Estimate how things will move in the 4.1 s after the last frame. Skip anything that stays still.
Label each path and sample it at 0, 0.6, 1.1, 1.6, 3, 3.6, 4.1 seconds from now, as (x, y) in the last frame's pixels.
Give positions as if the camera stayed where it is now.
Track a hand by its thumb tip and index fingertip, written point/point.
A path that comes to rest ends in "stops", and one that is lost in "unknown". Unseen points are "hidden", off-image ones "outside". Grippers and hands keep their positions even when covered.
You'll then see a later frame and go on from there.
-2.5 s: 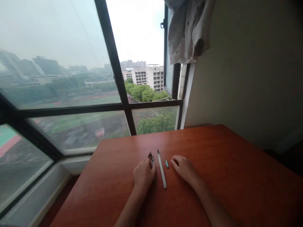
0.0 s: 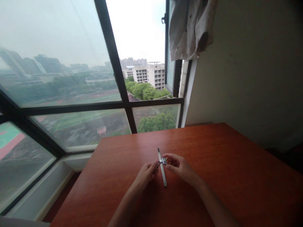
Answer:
metal razor handle: (156, 166) (157, 167) (153, 165) (150, 162) stops
white toothbrush: (162, 168) (162, 168) (162, 168) (162, 168) (164, 163) (171, 156) (171, 157)
teal razor cartridge: (164, 161) (165, 162) (167, 159) (202, 156) (206, 156) stops
left hand: (158, 161)/(157, 174) (159, 161)/(154, 175) (155, 157)/(153, 173) (153, 155)/(153, 164) (150, 155)/(152, 162) (152, 156)/(155, 163) (153, 159)/(154, 164)
right hand: (165, 167)/(163, 158) (165, 169)/(162, 159) (168, 164)/(165, 154) (207, 159)/(200, 157) (165, 166)/(160, 163) (172, 157)/(168, 155) (173, 159)/(169, 158)

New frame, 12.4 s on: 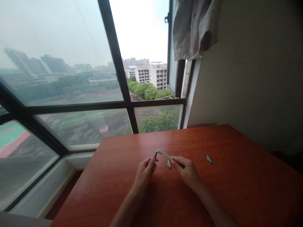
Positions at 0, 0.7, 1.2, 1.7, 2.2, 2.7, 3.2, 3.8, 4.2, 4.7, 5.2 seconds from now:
left hand: (155, 159)/(158, 163) (154, 159)/(156, 160) (154, 159)/(156, 157) (156, 160)/(157, 159) (156, 160)/(157, 159) (154, 159)/(156, 159) (154, 159)/(155, 157) (155, 160)/(157, 158) (155, 159)/(156, 158) (156, 160)/(157, 158) (157, 161)/(159, 160)

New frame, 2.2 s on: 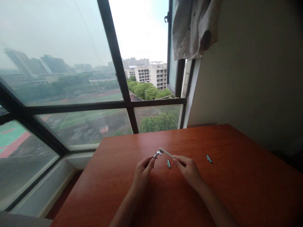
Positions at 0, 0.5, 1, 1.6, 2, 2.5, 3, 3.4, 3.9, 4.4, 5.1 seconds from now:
left hand: (156, 160)/(157, 159) (154, 159)/(156, 158) (154, 158)/(155, 157) (155, 160)/(157, 158) (155, 159)/(156, 157) (156, 159)/(157, 158) (157, 161)/(159, 160) (156, 160)/(159, 162) (157, 160)/(160, 164) (153, 159)/(157, 163) (157, 161)/(160, 166)

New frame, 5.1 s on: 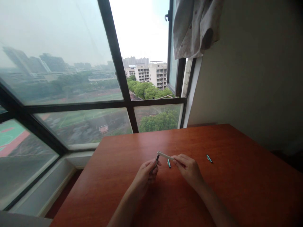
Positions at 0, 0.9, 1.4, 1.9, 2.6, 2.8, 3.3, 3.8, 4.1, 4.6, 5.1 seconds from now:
metal razor handle: (156, 161) (156, 161) (154, 160) (155, 160) (153, 159) (155, 160) (152, 158) (151, 157) (153, 159) (152, 158) (149, 157)
left hand: (158, 160)/(160, 166) (157, 159)/(158, 165) (155, 159)/(157, 164) (156, 159)/(158, 164) (154, 158)/(156, 162) (157, 159)/(158, 163) (155, 159)/(157, 160) (153, 158)/(155, 156) (156, 160)/(158, 157) (155, 159)/(156, 157) (152, 157)/(155, 156)

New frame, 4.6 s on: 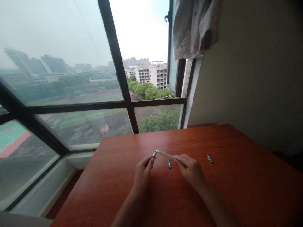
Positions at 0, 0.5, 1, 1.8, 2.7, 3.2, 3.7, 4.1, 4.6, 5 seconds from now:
left hand: (155, 160)/(157, 158) (152, 158)/(155, 157) (156, 159)/(158, 159) (155, 158)/(157, 160) (155, 160)/(158, 164) (155, 160)/(159, 165) (157, 161)/(159, 166) (154, 159)/(157, 163) (156, 160)/(158, 160) (156, 160)/(158, 159)
right hand: (176, 161)/(173, 159) (178, 159)/(174, 157) (175, 161)/(171, 160) (176, 160)/(173, 159) (176, 160)/(173, 159) (176, 161)/(173, 159) (176, 161)/(172, 160) (177, 160)/(173, 159) (176, 160)/(175, 168) (176, 158)/(176, 167)

